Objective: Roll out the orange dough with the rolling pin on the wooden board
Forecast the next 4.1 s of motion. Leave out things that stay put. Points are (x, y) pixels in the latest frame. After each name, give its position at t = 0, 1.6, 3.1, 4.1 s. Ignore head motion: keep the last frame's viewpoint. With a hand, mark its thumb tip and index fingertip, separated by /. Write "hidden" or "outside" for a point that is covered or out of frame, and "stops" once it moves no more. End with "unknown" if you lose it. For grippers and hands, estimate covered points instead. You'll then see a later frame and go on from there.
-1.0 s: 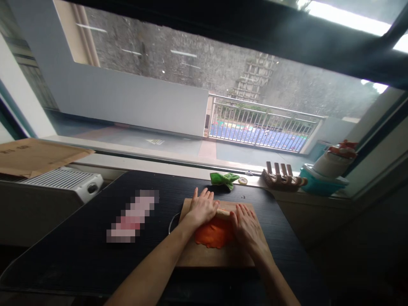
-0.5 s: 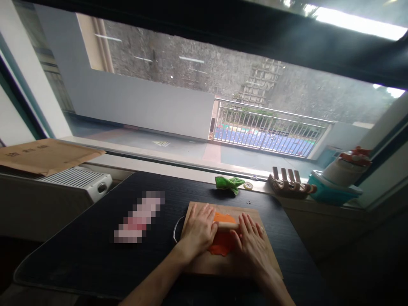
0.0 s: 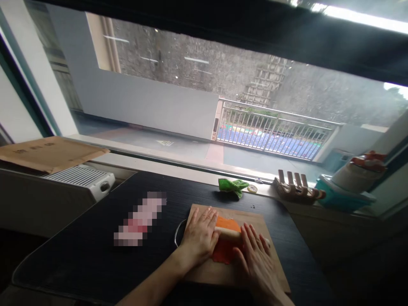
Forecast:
wooden rolling pin: (230, 234) (225, 213) (219, 228) (203, 217)
left hand: (220, 231)/(220, 214) (221, 199)/(216, 196) (201, 241)/(210, 224) (180, 233)/(187, 221)
right hand: (235, 248)/(241, 228) (233, 207)/(236, 201) (214, 224)/(215, 212) (194, 200)/(197, 192)

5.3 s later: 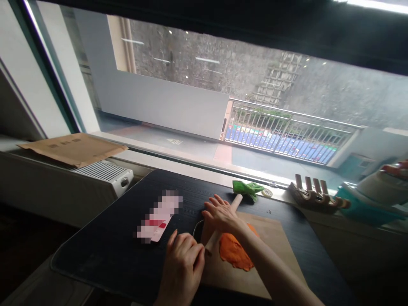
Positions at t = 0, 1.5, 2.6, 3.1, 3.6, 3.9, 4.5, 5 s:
wooden rolling pin: (222, 224) (224, 225) (245, 235) (245, 246) (232, 256) (246, 250) (247, 252) (244, 265)
left hand: (203, 248)/(207, 252) (207, 251)/(213, 245) (243, 210)/(237, 201) (242, 218)/(234, 207) (225, 238)/(223, 221) (249, 219)/(242, 208) (257, 218)/(249, 207) (242, 228)/(238, 213)
right hand: (204, 212)/(204, 205) (205, 216)/(207, 205) (263, 255)/(264, 235) (264, 269)/(262, 249) (255, 296)/(244, 278) (269, 284)/(261, 260) (271, 287)/(264, 262) outside/(260, 284)

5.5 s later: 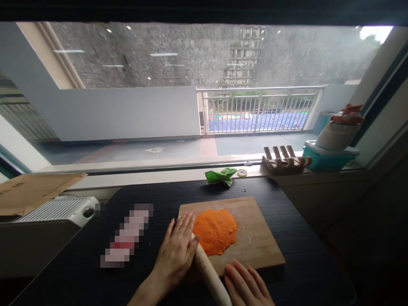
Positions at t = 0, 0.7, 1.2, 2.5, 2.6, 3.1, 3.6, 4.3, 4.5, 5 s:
wooden rolling pin: (204, 264) (209, 263) (215, 232) (212, 231) (209, 228) (213, 241) (214, 248) (217, 261) (209, 254) (211, 259)
left hand: (199, 235)/(198, 216) (199, 237)/(196, 217) (219, 209)/(215, 201) (199, 222)/(197, 208) (198, 217)/(195, 205) (204, 249)/(202, 225) (209, 268)/(209, 238) (196, 281)/(206, 260) (191, 272)/(197, 251) (188, 284)/(197, 263)
right hand: (242, 289)/(228, 278) (250, 281)/(236, 270) (227, 242)/(227, 227) (217, 209)/(220, 200) (214, 203)/(218, 195) (221, 224)/(223, 209) (225, 237)/(223, 217) (229, 248)/(225, 225) (220, 231)/(223, 212) (222, 242)/(220, 220)

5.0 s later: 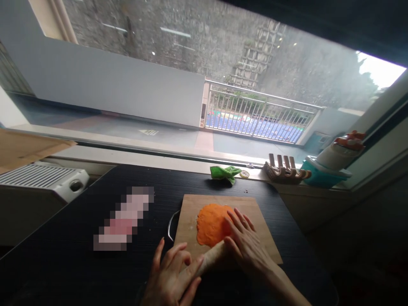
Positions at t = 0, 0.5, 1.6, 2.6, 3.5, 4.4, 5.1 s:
wooden rolling pin: (215, 254) (203, 234) (209, 244) (219, 237) (236, 254) (230, 253) (226, 254)
left hand: (191, 276)/(204, 257) (179, 259)/(187, 241) (190, 257)/(198, 240) (209, 272)/(224, 254) (233, 287)/(238, 279) (223, 289)/(229, 270) (219, 285)/(226, 271)
right hand: (226, 239)/(224, 217) (202, 202)/(205, 191) (220, 218)/(219, 208) (198, 202)/(202, 188) (234, 221)/(230, 207) (228, 218)/(222, 206) (229, 220)/(224, 206)

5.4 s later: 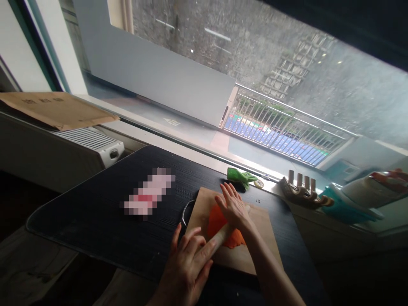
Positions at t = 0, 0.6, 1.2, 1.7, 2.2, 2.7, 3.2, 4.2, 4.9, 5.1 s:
wooden rolling pin: (222, 234) (219, 230) (223, 234) (228, 256) (222, 243) (217, 222) (223, 245) (217, 217) (221, 228) (220, 229)
left hand: (209, 256)/(220, 242) (204, 243)/(213, 229) (202, 244)/(213, 232) (206, 268)/(215, 255) (199, 253)/(209, 241) (198, 231)/(205, 220) (202, 256)/(213, 243) (186, 212)/(197, 205) (222, 199)/(219, 190) (224, 200)/(221, 191)
right hand: (217, 197)/(222, 186) (219, 192)/(226, 184) (229, 203)/(233, 194) (243, 245)/(248, 223) (232, 219)/(235, 206) (219, 188)/(224, 183) (233, 223)/(235, 208) (249, 237)/(239, 222) (240, 240)/(241, 226) (238, 248)/(238, 228)

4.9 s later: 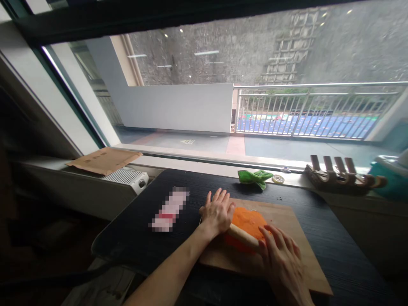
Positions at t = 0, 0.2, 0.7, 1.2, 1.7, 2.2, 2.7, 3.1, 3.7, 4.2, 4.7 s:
wooden rolling pin: (239, 234) (238, 234) (242, 230) (237, 241) (231, 245) (244, 225) (242, 217) (239, 234) (238, 235) (240, 211) (239, 216)
left hand: (235, 204)/(232, 195) (236, 204)/(233, 196) (244, 201)/(240, 193) (230, 218)/(231, 205) (225, 229)/(227, 211) (244, 198)/(241, 191) (239, 192)/(235, 189) (235, 225)/(234, 211) (233, 229)/(234, 213) (234, 190)/(232, 187) (232, 198)/(232, 192)
right hand: (261, 244)/(260, 229) (260, 253)/(255, 231) (261, 243)/(260, 225) (249, 267)/(247, 244) (247, 279)/(247, 253) (259, 230)/(260, 217) (254, 204)/(255, 204) (250, 239)/(252, 219) (250, 240)/(253, 219) (248, 194)/(249, 192) (247, 203)/(250, 196)

